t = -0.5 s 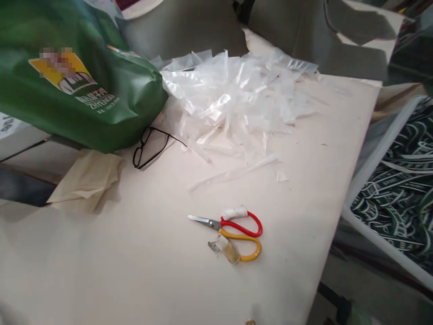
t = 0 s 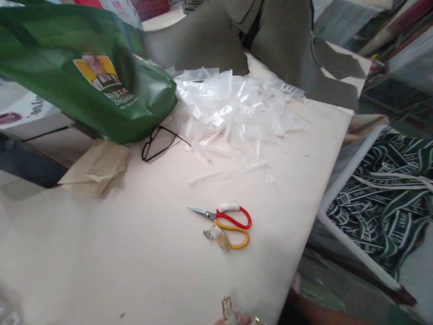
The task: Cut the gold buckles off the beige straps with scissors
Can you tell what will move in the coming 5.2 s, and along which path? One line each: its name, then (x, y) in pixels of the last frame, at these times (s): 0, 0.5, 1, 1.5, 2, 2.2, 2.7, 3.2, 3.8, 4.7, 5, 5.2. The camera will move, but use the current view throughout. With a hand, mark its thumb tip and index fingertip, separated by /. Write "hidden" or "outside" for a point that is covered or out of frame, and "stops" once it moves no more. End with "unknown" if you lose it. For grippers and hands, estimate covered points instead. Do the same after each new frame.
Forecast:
bunch of beige straps with gold buckles: hidden (206, 311) (197, 318) outside outside outside stops
red and yellow handled scissors: (222, 221) (222, 221) (217, 225) (283, 272) (273, 258) (271, 255) (304, 315) outside outside outside outside outside

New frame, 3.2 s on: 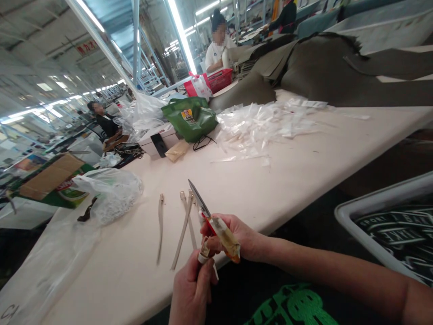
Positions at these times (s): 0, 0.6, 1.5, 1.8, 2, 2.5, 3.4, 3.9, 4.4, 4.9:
red and yellow handled scissors: (214, 226) (230, 235) (264, 268) (263, 275) (264, 274) (267, 274) (254, 249) (252, 228) (250, 213) (247, 203)
beige strap: (206, 269) (214, 285) (209, 298) (211, 297) (210, 297) (214, 299) (216, 254) (208, 245) (205, 239) (203, 228)
gold buckle: (206, 246) (216, 263) (207, 251) (209, 251) (209, 250) (217, 254) (219, 224) (220, 208) (220, 199) (220, 192)
left hand: (212, 256)/(215, 260) (216, 271)/(226, 270) (205, 258)/(214, 266) (208, 257)/(216, 268) (207, 258)/(216, 269) (219, 262)/(222, 277) (224, 227)/(221, 240) (223, 210)/(220, 221) (223, 201)/(221, 210) (221, 193)/(220, 202)
right hand: (205, 249)/(206, 234) (217, 255)/(217, 246) (257, 289)/(255, 290) (262, 307)/(261, 301) (263, 304)/(260, 300) (266, 304)/(265, 296) (248, 262)/(254, 263) (242, 241)/(254, 241) (233, 225)/(249, 226) (233, 215)/(249, 215)

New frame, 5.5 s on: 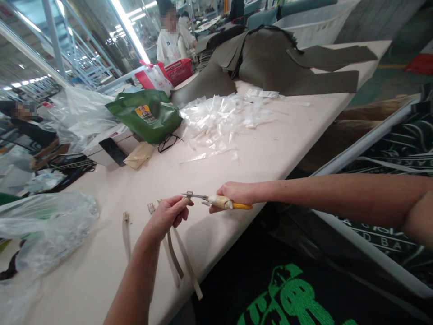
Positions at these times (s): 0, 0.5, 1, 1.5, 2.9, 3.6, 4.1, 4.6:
red and yellow handled scissors: (218, 201) (223, 205) (228, 215) (231, 213) (204, 189) (217, 167) (234, 155) (234, 161)
beige strap: (170, 242) (174, 238) (176, 253) (178, 254) (187, 254) (185, 240) (265, 206) hidden
gold buckle: (189, 195) (190, 196) (193, 207) (200, 206) (198, 204) (210, 175) (227, 164) (227, 172)
left hand: (191, 199)/(192, 207) (187, 199)/(191, 209) (191, 215)/(194, 224) (201, 211)/(201, 220) (197, 206)/(202, 214) (166, 217)/(165, 213) (272, 202)/(277, 200) (197, 213)/(197, 209)
right hand: (212, 215)/(225, 209) (210, 204)/(229, 218) (228, 234)/(232, 226) (222, 227)/(236, 226) (198, 204)/(200, 202) (210, 176)/(213, 174) (227, 165)/(229, 163) (224, 171)/(227, 167)

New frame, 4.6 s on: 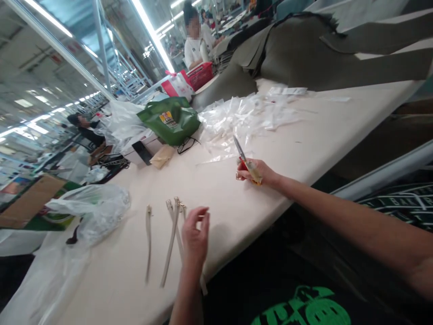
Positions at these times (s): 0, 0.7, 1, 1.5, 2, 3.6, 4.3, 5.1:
red and yellow handled scissors: (248, 165) (249, 164) (254, 161) (231, 235) (235, 255) (266, 294) (263, 292) (272, 289)
beige strap: (171, 244) (168, 223) (160, 268) (207, 310) (212, 315) (205, 322) (213, 307) (229, 296)
left hand: (207, 214)/(207, 210) (171, 195)/(172, 200) (157, 231)/(158, 225) (206, 282)/(204, 272) (210, 284)/(207, 276) (206, 282)/(201, 276) (215, 283)/(221, 289) (233, 289)/(235, 297)
right hand: (236, 175)/(240, 171) (235, 170)/(239, 169) (239, 167)/(243, 165) (212, 257)/(213, 247) (219, 287)/(223, 266) outside/(267, 313) (256, 323)/(258, 311) (263, 313)/(278, 290)

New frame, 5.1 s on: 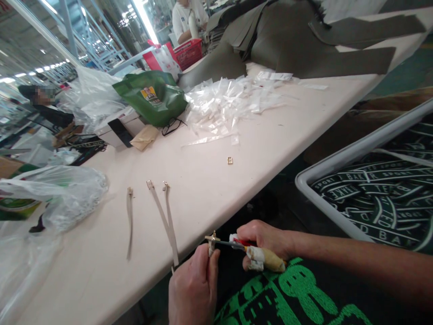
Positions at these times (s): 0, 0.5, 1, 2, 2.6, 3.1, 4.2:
red and yellow handled scissors: (249, 250) (256, 258) (251, 249) (223, 188) (224, 183) hidden (207, 168)
beige strap: (211, 257) (213, 267) (211, 255) (174, 220) (184, 217) (168, 214) (185, 227)
left hand: (215, 251)/(217, 258) (215, 262)/(223, 271) (213, 248)/(215, 269) (199, 180)/(195, 191) (200, 174)/(198, 185) (196, 180)/(192, 189) (203, 185)/(201, 195)
right hand: (241, 269)/(254, 251) (251, 278)/(259, 270) (242, 263)/(254, 253) (218, 198)/(225, 200) (216, 193)/(225, 199) unknown

